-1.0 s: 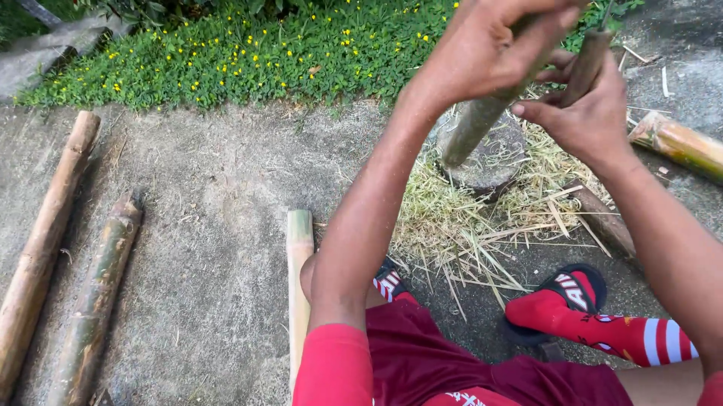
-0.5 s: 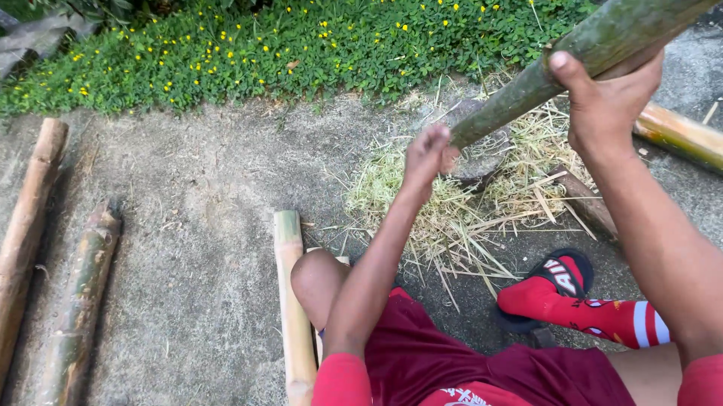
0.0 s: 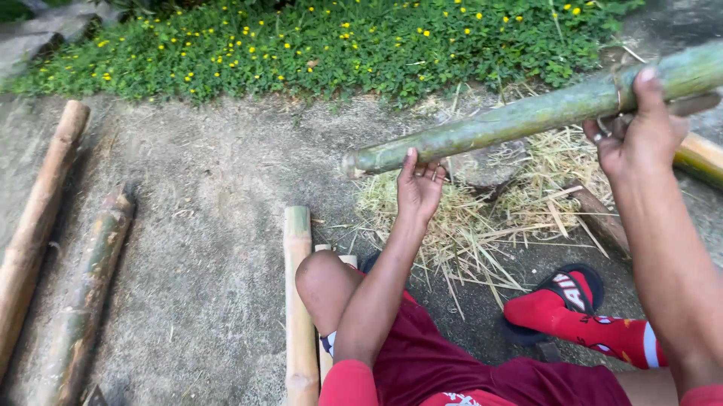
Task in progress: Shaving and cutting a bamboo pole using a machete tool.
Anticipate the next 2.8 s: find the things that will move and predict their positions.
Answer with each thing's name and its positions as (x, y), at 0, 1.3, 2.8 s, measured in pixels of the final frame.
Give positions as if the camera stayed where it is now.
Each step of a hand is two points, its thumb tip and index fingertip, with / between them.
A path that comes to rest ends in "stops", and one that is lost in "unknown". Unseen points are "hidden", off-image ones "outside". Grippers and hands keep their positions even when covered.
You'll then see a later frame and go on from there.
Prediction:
green bamboo pole: (542, 113) (376, 115) (389, 166)
machete with wooden handle: (698, 104) (485, 149) (402, 177)
left hand: (413, 152)/(419, 152) (348, 133)/(297, 119) (383, 215)/(345, 164)
right hand: (646, 71)/(646, 80) (495, 222)/(491, 211) (435, 247)/(440, 227)

